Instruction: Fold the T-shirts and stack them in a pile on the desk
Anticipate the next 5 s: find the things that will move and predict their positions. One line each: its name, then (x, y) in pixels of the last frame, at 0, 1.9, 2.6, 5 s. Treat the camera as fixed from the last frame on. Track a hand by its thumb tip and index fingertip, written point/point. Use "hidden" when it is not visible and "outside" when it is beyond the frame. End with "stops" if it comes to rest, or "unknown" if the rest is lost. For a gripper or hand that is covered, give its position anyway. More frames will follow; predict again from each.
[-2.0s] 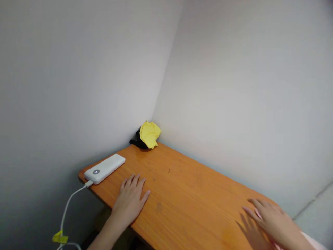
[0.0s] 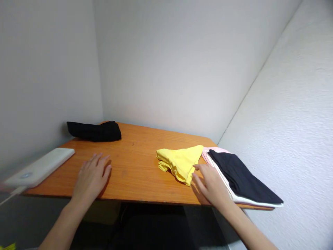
yellow T-shirt: (180, 162) (141, 221) (164, 164) (173, 162)
black T-shirt with heart print: (96, 131) (96, 131) (88, 131) (93, 131)
left hand: (112, 165)/(111, 158) (102, 139)/(103, 124) (117, 132)/(113, 126) (195, 187)/(194, 192)
right hand: (196, 173)/(194, 169) (207, 161)/(210, 152) (180, 159)/(181, 152) (195, 137)/(196, 138)

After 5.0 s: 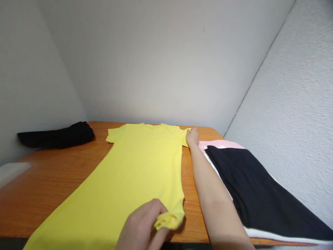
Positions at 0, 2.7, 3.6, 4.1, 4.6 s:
yellow T-shirt: (138, 177) (124, 191) (139, 177) (135, 170) (138, 165)
right hand: (190, 130)/(192, 130) (115, 125)/(117, 121) (128, 140)/(134, 131) (126, 140)/(134, 131) unknown

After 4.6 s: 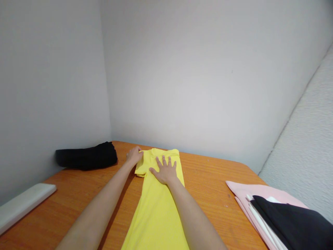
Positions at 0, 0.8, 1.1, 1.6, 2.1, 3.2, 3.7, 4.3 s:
yellow T-shirt: (157, 201) (157, 202) (155, 206) (159, 204) (166, 207) outside outside outside
left hand: (143, 153)/(140, 152) (143, 154)/(140, 156) (153, 149)/(152, 153) (163, 167)/(166, 162) (165, 164)/(168, 161) outside outside (158, 242)/(154, 229)

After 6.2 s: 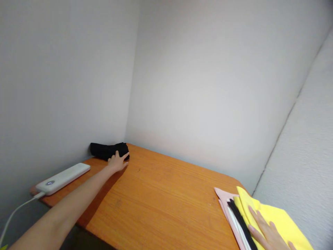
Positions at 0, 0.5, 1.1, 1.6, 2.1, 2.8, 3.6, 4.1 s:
black T-shirt with heart print: (109, 151) (135, 163) (152, 211) (155, 195) (154, 221) (160, 195) (157, 199) (153, 216)
left hand: (128, 162)/(127, 155) (146, 175)/(140, 170) (138, 213)/(145, 208) (91, 164)/(100, 153) unknown
right hand: (275, 235)/(273, 212) (254, 233)/(250, 206) (159, 229)/(164, 224) (245, 225)/(232, 206) (246, 162)/(254, 161) (182, 196)/(187, 186) (207, 197)/(212, 197) (208, 179)/(207, 186)

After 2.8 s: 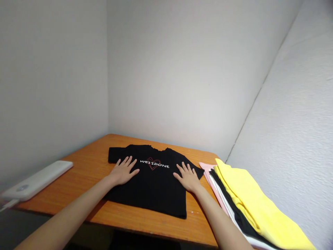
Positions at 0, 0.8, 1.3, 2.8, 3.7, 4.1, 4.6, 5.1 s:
black T-shirt with heart print: (153, 177) (152, 182) (140, 199) (131, 195) (150, 188) (151, 192) (144, 199) (143, 203)
left hand: (139, 171)/(136, 161) (199, 249)/(188, 224) (182, 226)/(179, 225) (114, 165)/(111, 167) (137, 150)/(131, 156) (151, 182)/(153, 172) (151, 183)/(154, 174) (144, 174)/(143, 160)
right hand: (174, 174)/(178, 166) (195, 171)/(198, 170) (195, 157)/(195, 162) (134, 167)/(137, 154) (116, 208)/(131, 178) (122, 242)/(118, 217) (148, 171)/(150, 160) (154, 166)/(158, 156)

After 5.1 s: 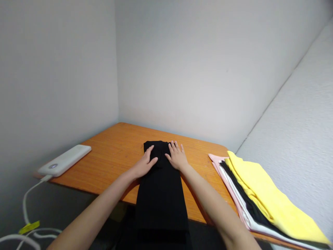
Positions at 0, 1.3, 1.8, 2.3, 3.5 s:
black T-shirt with heart print: (161, 187) (162, 207) (162, 179) (174, 183) (266, 192)
left hand: (157, 161)/(155, 149) (133, 218)/(150, 215) (150, 175)/(143, 183) (173, 168)/(166, 168) (287, 242)/(276, 209)
right hand: (165, 155)/(169, 145) (195, 227)/(183, 225) (181, 180)/(184, 192) (200, 185)/(201, 183) (270, 200)/(268, 188)

